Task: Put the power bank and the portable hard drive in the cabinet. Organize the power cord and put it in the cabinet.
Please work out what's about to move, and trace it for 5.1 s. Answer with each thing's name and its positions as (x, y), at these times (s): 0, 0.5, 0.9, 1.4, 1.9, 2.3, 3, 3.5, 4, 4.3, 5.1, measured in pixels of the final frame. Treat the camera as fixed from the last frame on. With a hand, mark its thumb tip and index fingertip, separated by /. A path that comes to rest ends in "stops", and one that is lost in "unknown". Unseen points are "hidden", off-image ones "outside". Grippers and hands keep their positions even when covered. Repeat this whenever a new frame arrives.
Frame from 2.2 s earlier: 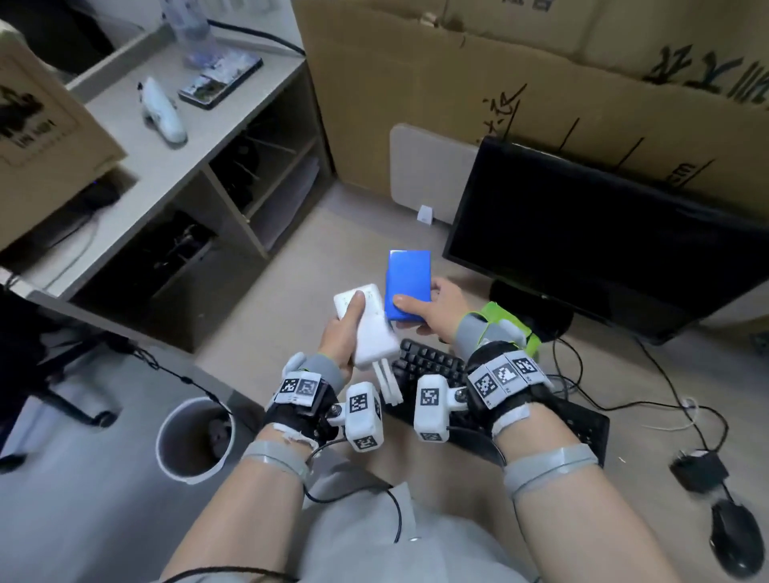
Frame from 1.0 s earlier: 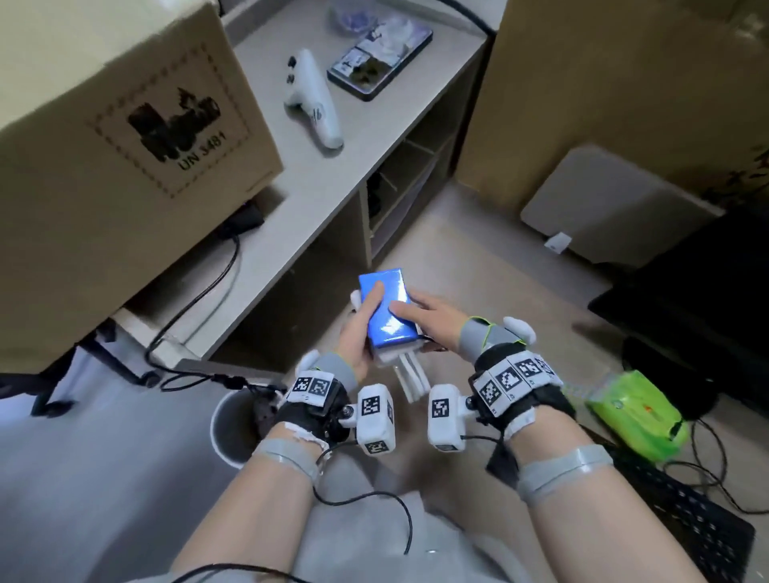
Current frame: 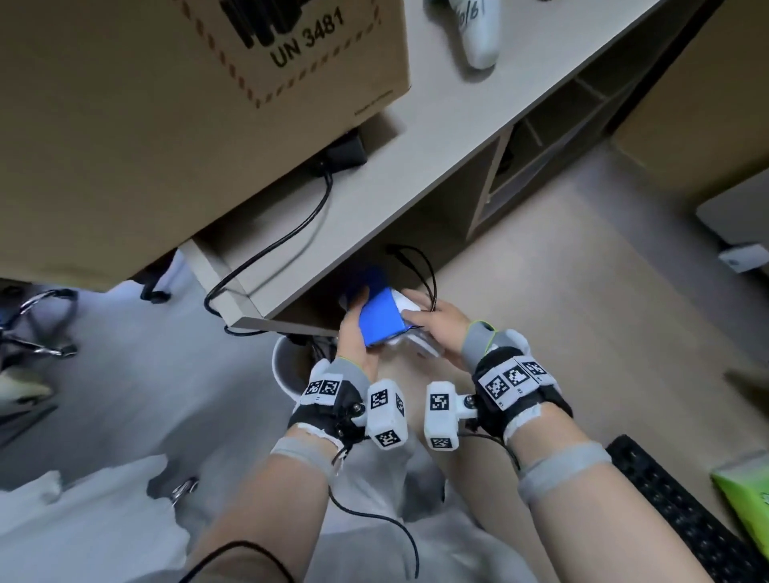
white power bank: (406, 316) (380, 293) (375, 288) (356, 287) (349, 298) stops
blue portable hard drive: (377, 309) (358, 300) (355, 296) (334, 290) stops
left hand: (373, 292)/(399, 301) (350, 310)/(388, 321) (351, 315)/(381, 319) (351, 316)/(370, 310) (350, 320)/(357, 317) (351, 322)/(360, 321) (520, 353)/(523, 350) (748, 542)/(750, 542) outside outside outside
right hand: (405, 315)/(402, 293) (381, 303)/(386, 304) (390, 300)/(387, 310) (367, 294)/(367, 305) (359, 267)/(369, 279) (352, 261)/(366, 280) (587, 351)/(561, 343) outside outside outside outside

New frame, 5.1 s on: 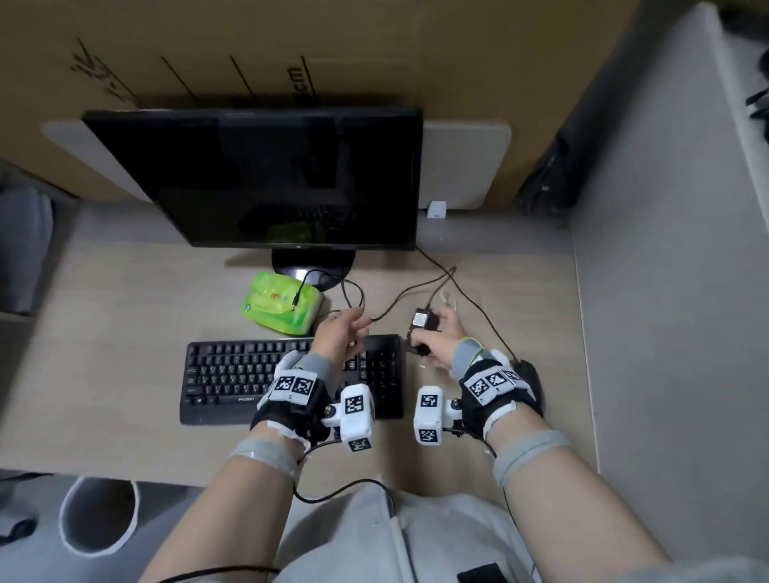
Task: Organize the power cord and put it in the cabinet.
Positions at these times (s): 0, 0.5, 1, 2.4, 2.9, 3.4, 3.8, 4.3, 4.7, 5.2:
black power adapter with cord: (422, 329) (265, 347) (173, 350) (151, 343) (130, 364) (172, 350) (169, 323) (181, 343) (179, 324) (151, 350)
left hand: (360, 311)/(365, 311) (244, 279)/(256, 293) (117, 267)/(158, 265) (45, 241)/(128, 252) (107, 242)/(163, 307) (115, 245)/(182, 276) (80, 214)/(166, 232) (102, 226)/(199, 277) (95, 219)/(163, 236) (127, 235)/(187, 296)
right hand: (414, 342)/(429, 314) (282, 360)/(302, 313) (196, 296)/(194, 326) (164, 303)/(168, 309) (132, 283)/(165, 304) (206, 244)/(202, 248) (169, 308)/(169, 299) (185, 230)/(181, 217) (177, 304)/(176, 295) (154, 265)/(149, 264)

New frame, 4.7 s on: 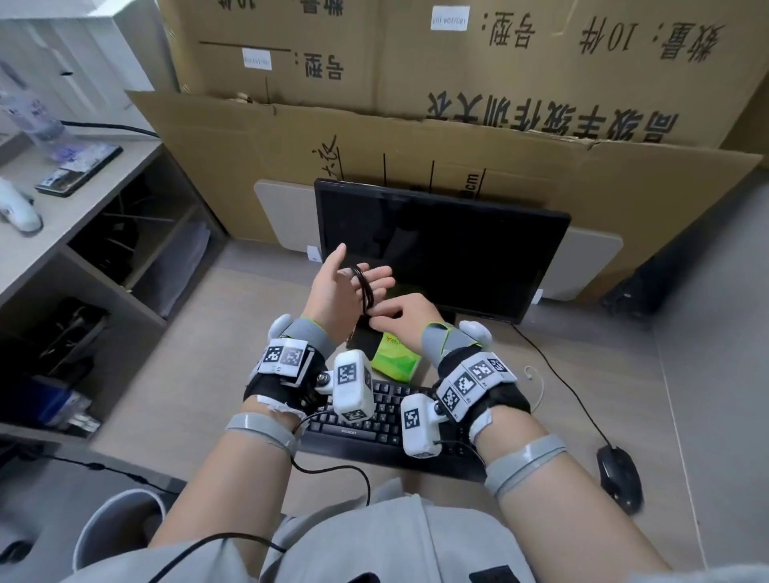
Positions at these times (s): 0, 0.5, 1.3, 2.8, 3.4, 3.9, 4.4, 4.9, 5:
black power adapter with cord: (364, 339) (354, 352) (368, 344) (349, 340) (384, 342) (399, 346) (412, 343) (388, 336) (380, 336)
left hand: (345, 247)/(372, 269) (369, 261)/(393, 314) (365, 264)/(376, 286) (345, 251)/(350, 241) (361, 243)/(368, 249) (373, 251)/(374, 264) (379, 272)/(398, 269) (376, 260)/(382, 243) (376, 261)/(378, 243)
right hand: (371, 322)/(366, 315) (386, 285)/(379, 284) (373, 294)/(380, 289) (366, 311)/(361, 312) (359, 285)/(357, 315) (368, 293)/(358, 300) (383, 282)/(384, 299) (385, 272)/(376, 284) (380, 280)/(376, 294)

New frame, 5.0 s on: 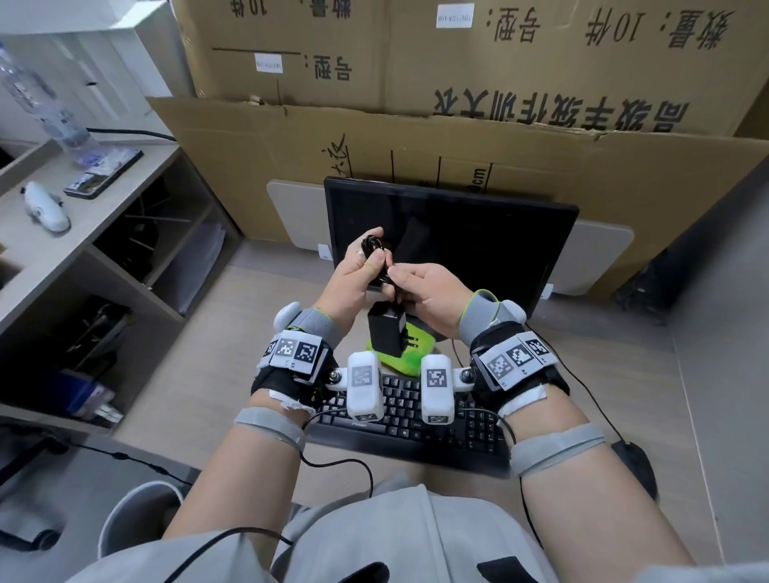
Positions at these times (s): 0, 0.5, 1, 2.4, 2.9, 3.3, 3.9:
black power adapter with cord: (387, 327) (410, 327) (384, 329) (386, 304) (374, 325) (387, 343) (392, 332)
left hand: (383, 254)/(385, 236) (387, 260)/(402, 257) (404, 271)/(412, 294) (358, 242)/(370, 255) (375, 259)/(380, 277) (410, 270)/(407, 298) (407, 265)/(410, 287)
right hand: (387, 271)/(383, 286) (399, 273)/(390, 291) (393, 266)/(384, 265) (382, 298)/(384, 302) (399, 254)/(388, 249) (405, 262)/(404, 279) (412, 250)/(412, 255)

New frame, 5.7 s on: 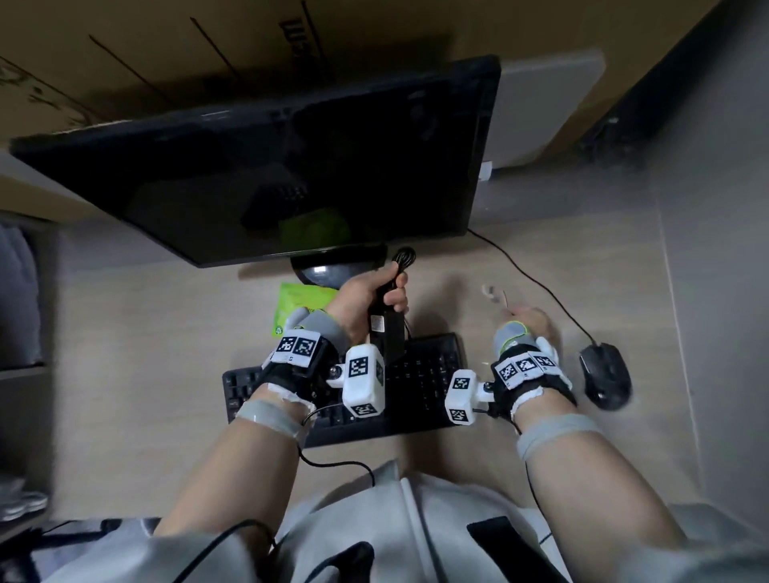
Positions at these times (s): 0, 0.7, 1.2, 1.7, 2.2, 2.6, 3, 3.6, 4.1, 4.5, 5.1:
black power adapter with cord: (386, 327) (330, 382) (267, 444) (209, 494) (220, 476) (229, 476) (243, 475) (242, 460) (224, 444) (195, 451) (70, 469)
white cable tie: (496, 296) (361, 328) (234, 368) (195, 425) (214, 411) (209, 400) (257, 412) (231, 411) (196, 420) (40, 403) outside
left hand: (397, 266)/(401, 284) (342, 312)/(351, 290) (246, 360)/(266, 382) (170, 406)/(185, 447) (186, 388)/(204, 424) (218, 379)/(232, 414) (268, 381)/(265, 421) (227, 390)/(269, 391) (182, 369)/(207, 382) (114, 381)/(150, 384) outside
right hand: (509, 318)/(510, 328) (369, 327)/(373, 335) (269, 378)/(247, 401) (221, 431)/(245, 453) (232, 418)/(258, 437) (227, 414)/(254, 428) (215, 414)/(227, 418) (174, 424)/(186, 443) (158, 451)/(182, 460) (147, 421)/(160, 382) (68, 496)/(91, 474)

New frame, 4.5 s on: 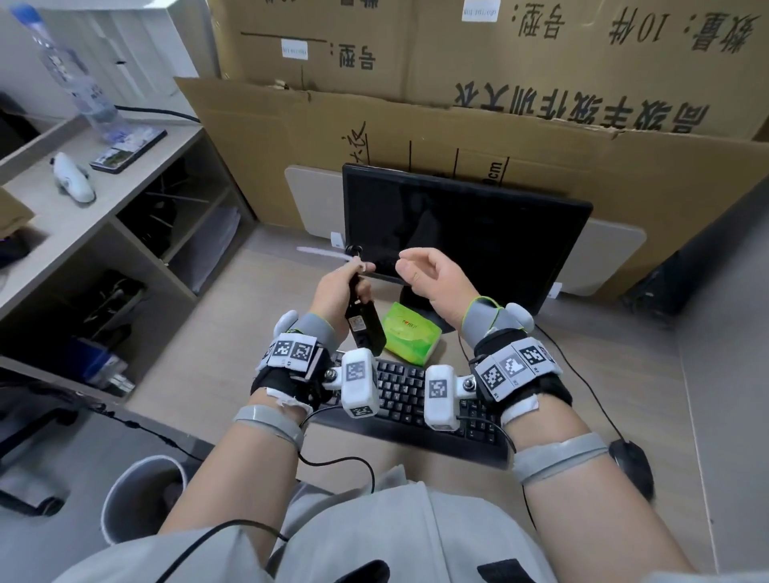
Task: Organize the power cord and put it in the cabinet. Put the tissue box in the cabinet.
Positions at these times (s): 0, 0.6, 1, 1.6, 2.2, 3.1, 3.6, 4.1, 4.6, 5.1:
black power adapter with cord: (364, 325) (285, 308) (208, 297) (195, 266) (201, 231) hidden hidden hidden hidden hidden
white cable tie: (327, 252) (231, 253) (179, 237) (176, 217) (199, 190) hidden hidden hidden hidden hidden
green tissue pack: (410, 333) (410, 333) (410, 333) (410, 333) (410, 333) (410, 333) (410, 333) (408, 331) (385, 330) (219, 325)
left hand: (361, 260)/(373, 271) (257, 264)/(261, 269) (194, 286)/(201, 278) (182, 249)/(180, 241) (181, 252)/(181, 247) (198, 243)/(201, 238) (278, 296)/(284, 292) (309, 345)/(311, 342) (322, 352)/(322, 355) (175, 332)/(179, 338)
right hand: (399, 265)/(398, 260) (285, 316)/(290, 318) (203, 302)/(213, 292) (186, 272)/(207, 265) (196, 238)/(211, 239) (207, 236)/(218, 226) (309, 316)/(314, 310) (390, 342)/(405, 335) (382, 337)/(399, 333) (219, 328)/(232, 319)

